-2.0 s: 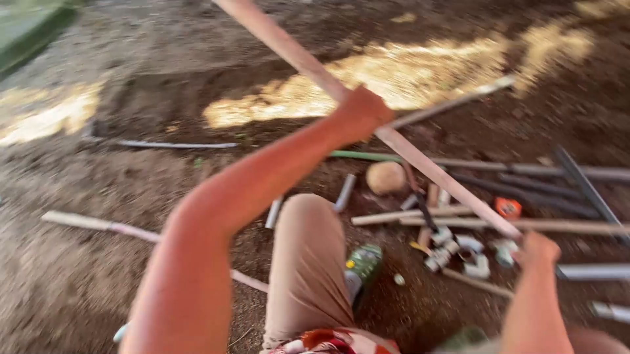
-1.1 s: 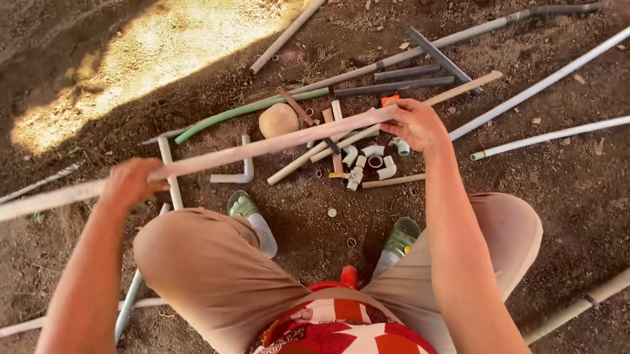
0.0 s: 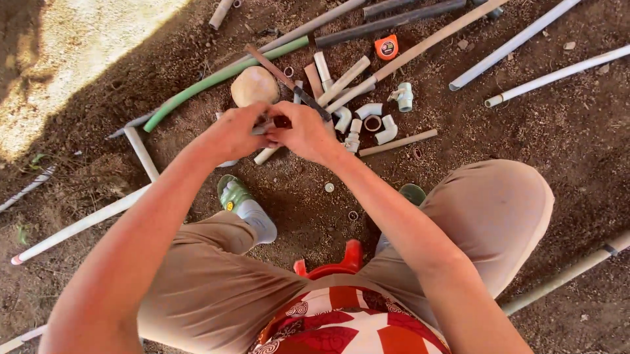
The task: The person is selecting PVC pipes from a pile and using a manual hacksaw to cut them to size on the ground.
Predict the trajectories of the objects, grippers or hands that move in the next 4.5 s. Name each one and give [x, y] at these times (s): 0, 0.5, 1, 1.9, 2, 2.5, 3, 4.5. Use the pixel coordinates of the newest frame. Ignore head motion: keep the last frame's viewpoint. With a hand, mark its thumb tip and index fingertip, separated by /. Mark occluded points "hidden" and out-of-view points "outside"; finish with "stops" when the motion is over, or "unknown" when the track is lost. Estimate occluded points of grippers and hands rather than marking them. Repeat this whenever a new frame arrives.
long white pipe with reddish tip: [146, 193] [150, 165] [172, 128] [141, 163] [137, 167] [113, 201] [124, 203] [104, 206]
tan warped pipe: [418, 49] [418, 49] [418, 49] [474, 4] outside [527, 2] [466, 41] [452, 22]
left hand: [277, 144]/[273, 113] [263, 122]/[264, 102] [272, 106]/[270, 89] [273, 99]/[273, 89] [279, 104]/[276, 95] [277, 121]/[278, 106] [288, 139]/[290, 121] [273, 133]/[277, 123]
right hand: [264, 133]/[264, 116] [346, 109]/[346, 108] [314, 118]/[315, 121] [372, 79]/[379, 92] [385, 59]/[386, 68] [349, 77]/[360, 76] [316, 97]/[325, 96] [379, 53]/[372, 54]

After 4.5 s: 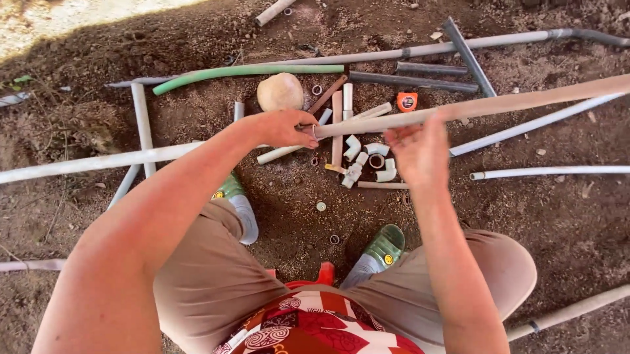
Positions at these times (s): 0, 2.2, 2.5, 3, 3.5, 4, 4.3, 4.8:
long white pipe with reddish tip: [128, 158] [93, 169] outside [117, 162] [103, 162] [167, 157] [178, 157] [181, 158]
tan warped pipe: [482, 106] [385, 134] [360, 137] [315, 152] [299, 145] [287, 140] stops
left hand: [317, 143]/[319, 135] [265, 172]/[266, 147] [227, 156]/[224, 150] [265, 158]/[265, 135] [305, 158]/[304, 139] [301, 155]/[294, 134] [311, 151]/[298, 143] [309, 153]/[294, 146]
right hand: [435, 112]/[422, 109] [422, 136]/[426, 120] [388, 136]/[393, 128] [330, 143]/[336, 147] [335, 139]/[339, 139] [376, 123]/[380, 111] [374, 126]/[374, 112] [372, 124]/[373, 121]

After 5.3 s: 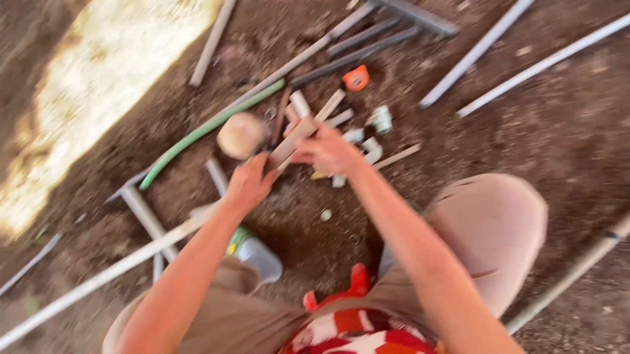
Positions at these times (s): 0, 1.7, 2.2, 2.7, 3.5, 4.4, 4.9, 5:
long white pipe with reddish tip: [89, 285] [46, 313] stops
tan warped pipe: [271, 163] [302, 139] [302, 139] [302, 139] [302, 139] [302, 139] [302, 139] [259, 171]
pale blue-grey pipe with elbow fitting: [159, 267] [159, 267] [159, 267] [159, 267] [154, 342] [183, 156] [366, 42] [379, 36]
left hand: [276, 173]/[268, 155] [256, 147]/[249, 141] [123, 167]/[95, 156] [169, 306]/[153, 312] [187, 340]/[186, 342] [173, 146]/[183, 135] [310, 151]/[293, 124] [308, 153]/[290, 126]
right hand: [293, 143]/[293, 124] [325, 155]/[328, 150] unknown

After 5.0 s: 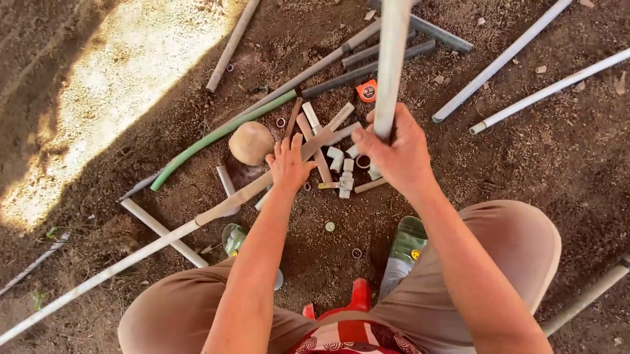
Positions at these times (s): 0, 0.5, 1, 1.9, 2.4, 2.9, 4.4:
long white pipe with reddish tip: [93, 281] [119, 276] [122, 282] [127, 275] [124, 278] [141, 265] [126, 239]
tan warped pipe: [266, 179] [263, 200] [259, 207] [263, 208] [263, 211] [264, 214] [272, 201]
pale blue-grey pipe with elbow fitting: [392, 54] [454, 84] [457, 96] [446, 100] [440, 102] [435, 101] [408, 117]
left hand: [315, 164]/[298, 137] [315, 181]/[305, 166] [318, 195]/[310, 175] [325, 187]/[315, 171] [328, 191]/[315, 176] [330, 191]/[319, 174] [325, 180]/[315, 165]
right hand: [358, 129]/[371, 123] [419, 83]/[419, 97] [426, 87]/[423, 100] [416, 91]/[416, 103] [410, 94]/[408, 106] [414, 85]/[412, 99] [355, 123]/[352, 131]

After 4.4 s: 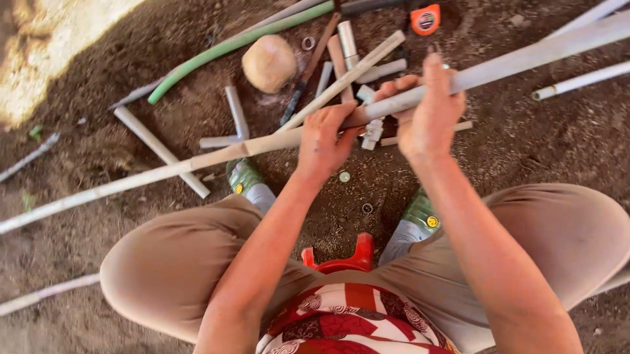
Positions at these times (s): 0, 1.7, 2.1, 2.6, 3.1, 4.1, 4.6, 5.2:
long white pipe with reddish tip: [98, 192] outside outside [97, 251] [107, 249] [139, 244] hidden hidden
tan warped pipe: [285, 140] [292, 127] [195, 191] [162, 223] [162, 217] [160, 204] hidden hidden
pale blue-grey pipe with elbow fitting: [512, 63] [415, 85] [349, 115] [319, 123] [308, 125] [323, 115] [303, 105] [325, 115]
left hand: [362, 129]/[355, 108] [116, 210]/[142, 196] [153, 203]/[171, 214] [216, 184]/[216, 176] [230, 172]/[224, 177] [284, 128]/[262, 114] [308, 124]/[304, 108] [314, 151]/[309, 134]
right hand: [431, 59]/[422, 70] [426, 58]/[427, 62] [267, 160]/[284, 145] [329, 99]/[332, 104] [323, 122]/[326, 109] [348, 96]/[356, 93] [348, 111]/[348, 114] [470, 102]/[467, 102]

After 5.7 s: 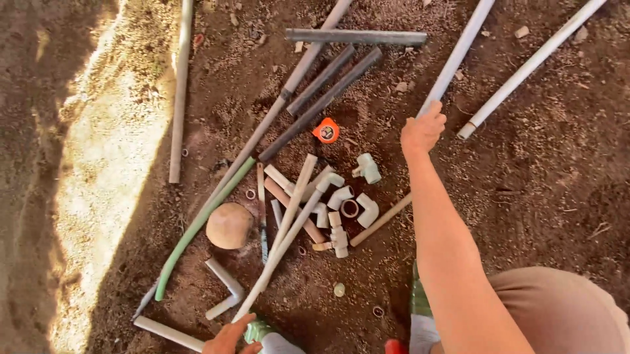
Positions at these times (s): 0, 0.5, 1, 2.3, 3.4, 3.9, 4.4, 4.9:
long light grey PVC pipe: [461, 49] [432, 99] outside outside outside outside outside outside
rusty hand saw with black handle: [262, 211] [262, 211] [262, 211] [262, 211] [262, 211] [262, 211] [262, 211] [250, 223]
left hand: [260, 342]/[253, 315] outside/[264, 331] outside outside [191, 308]/[183, 290] [190, 286]/[182, 270] [189, 282]/[184, 276] [184, 280]/[177, 275]
right hand: [413, 120]/[435, 105] [363, 142]/[368, 150] [273, 299]/[282, 294] [308, 277]/[304, 257] [260, 242]/[272, 236] [242, 248]/[259, 244] [255, 239]/[261, 239] [250, 254]/[253, 249]

